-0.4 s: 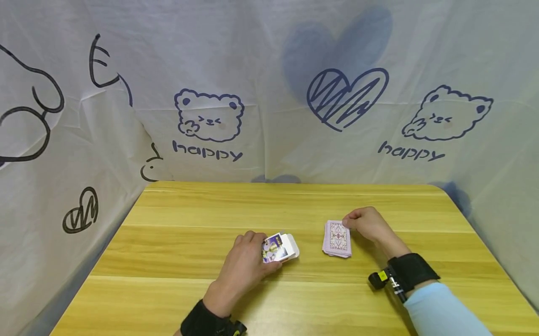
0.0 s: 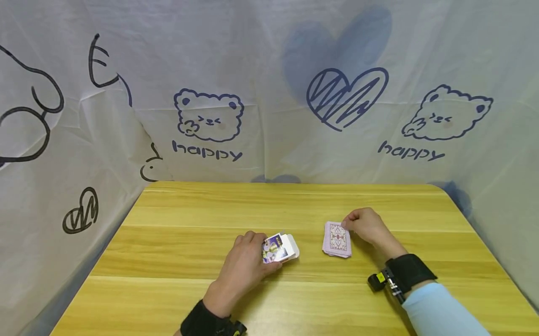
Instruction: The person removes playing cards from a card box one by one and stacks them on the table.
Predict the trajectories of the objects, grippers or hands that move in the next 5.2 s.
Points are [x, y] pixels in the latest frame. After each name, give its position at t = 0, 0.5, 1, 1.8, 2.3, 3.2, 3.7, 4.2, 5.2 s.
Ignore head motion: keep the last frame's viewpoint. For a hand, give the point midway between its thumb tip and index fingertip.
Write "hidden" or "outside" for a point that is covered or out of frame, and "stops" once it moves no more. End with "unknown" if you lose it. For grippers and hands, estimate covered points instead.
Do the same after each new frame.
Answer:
pink-backed playing card: hidden hidden hidden hidden [290, 236] [327, 223] [340, 235] [336, 238] hidden
right hand: [338, 222] [337, 222] [314, 224] [292, 250] [296, 237] [334, 211] [340, 218] [336, 223] [308, 228]

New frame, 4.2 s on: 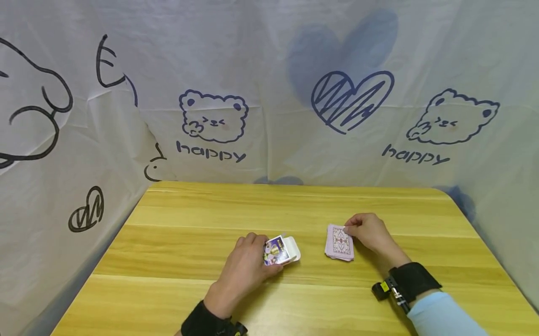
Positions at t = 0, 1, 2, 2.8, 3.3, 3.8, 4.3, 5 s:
pink-backed playing card: hidden hidden hidden [297, 241] [308, 229] [342, 230] [344, 238] [344, 239]
left hand: [272, 250] [276, 251] [282, 254] [273, 248] stops
right hand: [339, 226] [311, 231] [295, 255] [302, 246] [318, 224] [344, 217] [341, 222] [340, 224]

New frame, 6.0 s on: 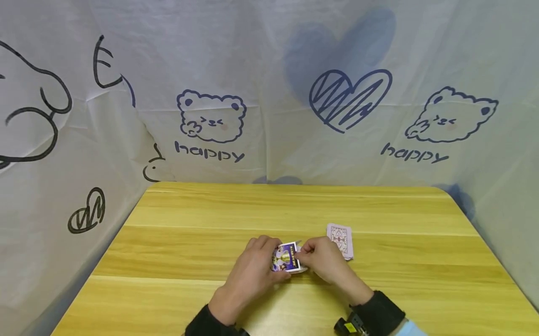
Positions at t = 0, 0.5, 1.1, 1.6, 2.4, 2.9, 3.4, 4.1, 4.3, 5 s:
purple and white card box: [285, 258] [280, 253] [276, 250] [277, 249] [279, 252] [279, 252] [279, 251] [281, 252] [281, 252] [283, 256]
pink-backed playing card: hidden [296, 246] [299, 232] [329, 221] [342, 237] [338, 240] stops
left hand: [282, 254] [275, 251] [271, 249] [271, 249] [272, 251] [273, 250] [273, 250] [275, 249] [276, 249] [280, 251]
right hand: [295, 254] [299, 249] [311, 225] [338, 211] [342, 219] [341, 223] [341, 223] [318, 225] [306, 232] [294, 255]

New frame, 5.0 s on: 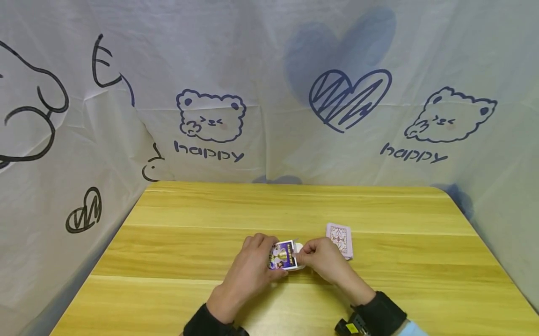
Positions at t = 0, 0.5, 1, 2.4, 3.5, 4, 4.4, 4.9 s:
purple and white card box: [283, 256] [280, 253] [276, 249] [276, 249] [276, 249] [274, 248] [273, 246] [269, 239]
pink-backed playing card: hidden [295, 247] [293, 241] [340, 237] stops
left hand: [279, 251] [277, 250] [273, 248] [272, 248] [271, 248] [271, 246] [268, 245] [264, 244]
right hand: [294, 255] [299, 247] [299, 241] [340, 219] [337, 224] [340, 217] [345, 218] [351, 227]

